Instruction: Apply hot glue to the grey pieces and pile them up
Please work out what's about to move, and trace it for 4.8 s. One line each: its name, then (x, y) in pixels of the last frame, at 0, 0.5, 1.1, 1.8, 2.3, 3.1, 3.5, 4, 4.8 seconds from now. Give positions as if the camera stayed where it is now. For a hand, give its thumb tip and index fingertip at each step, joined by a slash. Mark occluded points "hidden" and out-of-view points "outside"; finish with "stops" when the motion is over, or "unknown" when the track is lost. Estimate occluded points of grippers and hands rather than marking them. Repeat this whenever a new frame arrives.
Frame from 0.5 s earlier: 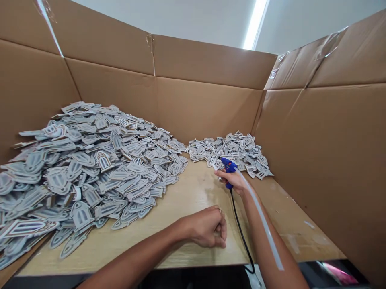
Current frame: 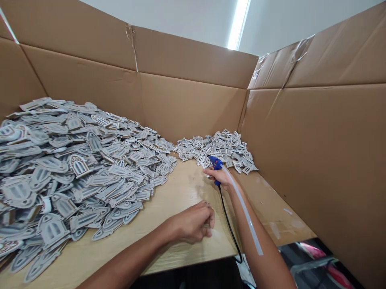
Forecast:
blue hot glue gun: (216, 164) (203, 168) (200, 169) (205, 165) (203, 166) (203, 165) (196, 170) (197, 169) hidden
grey arch-shaped piece: (206, 173) (191, 178) (187, 183) (184, 174) (185, 175) (177, 173) stops
left hand: (208, 235)/(211, 231) (195, 176)/(190, 180) (193, 176)/(187, 180) (184, 177)/(179, 167) (191, 174)/(182, 171) (184, 166)/(179, 170) (188, 172)/(182, 168) (189, 173)/(184, 169) (187, 173)/(183, 172)
right hand: (201, 170)/(212, 171) (190, 178)/(203, 180) (188, 176)/(193, 175) (191, 172)/(198, 177) (191, 172)/(195, 176) (194, 165)/(192, 173) (192, 170)/(194, 181) (192, 170)/(195, 182) unknown

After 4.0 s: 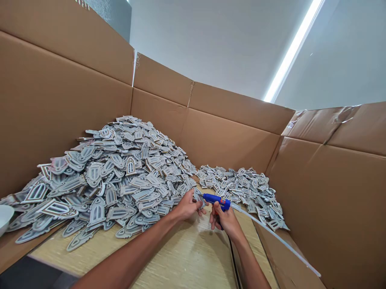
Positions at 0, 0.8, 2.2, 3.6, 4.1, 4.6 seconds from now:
blue hot glue gun: (218, 201) hidden (216, 203) (214, 204) (238, 198) (238, 199)
grey arch-shaped piece: (198, 198) (198, 198) (198, 201) (197, 199) (195, 213) hidden
left hand: (211, 202)/(204, 197) (207, 202)/(202, 199) (202, 195)/(197, 200) (199, 196)/(195, 200) (197, 203)/(192, 203) (190, 165)/(184, 168)

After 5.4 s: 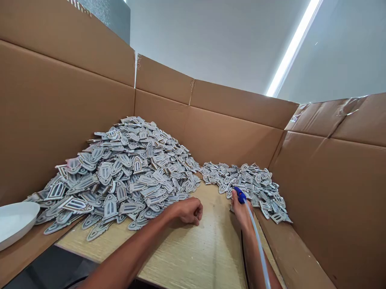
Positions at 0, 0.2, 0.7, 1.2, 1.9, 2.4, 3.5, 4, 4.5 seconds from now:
blue hot glue gun: (240, 195) (248, 198) (237, 195) (226, 195) (222, 198) (220, 197) (220, 197) (220, 197) (211, 197)
grey arch-shaped piece: hidden hidden (226, 200) (209, 200) (208, 198) (208, 196) (200, 190) (200, 189) (198, 186)
left hand: (196, 226)/(198, 222) (198, 225)/(199, 221) (213, 199)/(210, 205) (214, 198)/(208, 204) (212, 206)/(212, 198) unknown
right hand: (233, 190)/(231, 203) (238, 197)/(240, 204) (224, 195)/(229, 205) (213, 196)/(214, 199) (213, 197)/(215, 201) (210, 198)/(213, 201) (214, 196)/(211, 216) (214, 196)/(212, 218) (205, 199)/(208, 202)

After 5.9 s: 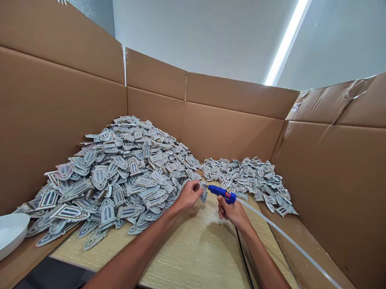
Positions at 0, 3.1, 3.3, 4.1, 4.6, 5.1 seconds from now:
blue hot glue gun: (223, 193) hidden (228, 192) (238, 193) (251, 195) (241, 194)
white wad of glue strands: hidden hidden outside (203, 210) (204, 218) (208, 222)

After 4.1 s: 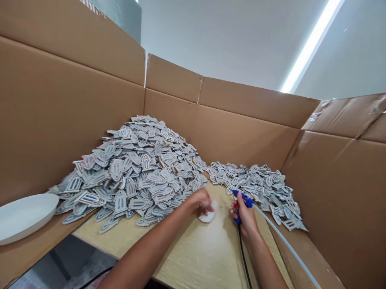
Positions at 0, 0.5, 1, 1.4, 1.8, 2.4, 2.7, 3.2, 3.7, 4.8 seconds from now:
blue hot glue gun: (244, 201) (257, 204) (247, 202) (251, 198) (237, 196) (240, 197) (235, 197) (237, 197) (239, 198) (229, 197)
grey arch-shaped piece: hidden hidden hidden hidden (220, 200) (215, 193) (219, 198) (221, 200) (221, 197) (207, 186)
white wad of glue strands: (208, 213) (208, 220) (211, 225) stops
left hand: (216, 215)/(211, 207) (212, 216)/(211, 209) (213, 207)/(212, 202) (214, 204)/(213, 196) (226, 200)/(219, 201) (219, 195)/(213, 190) (222, 196)/(218, 196) (223, 201)/(222, 200) (227, 204)/(226, 201) (214, 185)/(209, 188)
right hand: (237, 192)/(235, 202) (249, 201)/(249, 209) (244, 206)/(245, 206) (251, 206)/(251, 202) (223, 194)/(229, 205) (224, 195)/(228, 202) (224, 199)/(227, 202) (227, 197)/(229, 199) (227, 196)/(229, 198) (225, 196)/(220, 208)

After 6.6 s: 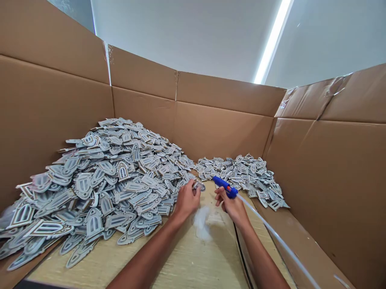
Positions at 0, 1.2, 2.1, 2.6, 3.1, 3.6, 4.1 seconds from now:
blue hot glue gun: (226, 187) (221, 190) (234, 186) (235, 187) (244, 187) (227, 188) (234, 184)
grey arch-shaped piece: (199, 185) (201, 192) (203, 199) (111, 108) hidden hidden hidden
left hand: (199, 189)/(197, 190) (205, 184)/(199, 190) (206, 202)/(202, 201) (174, 143)/(164, 142) (209, 227)/(204, 208) (201, 220)/(200, 214) (204, 209)/(200, 206)
right hand: (219, 186)/(216, 195) (216, 190)/(216, 205) (227, 183)/(222, 194) (229, 182)/(224, 194) (233, 185)/(235, 195) (223, 191)/(223, 192) (228, 192)/(228, 187)

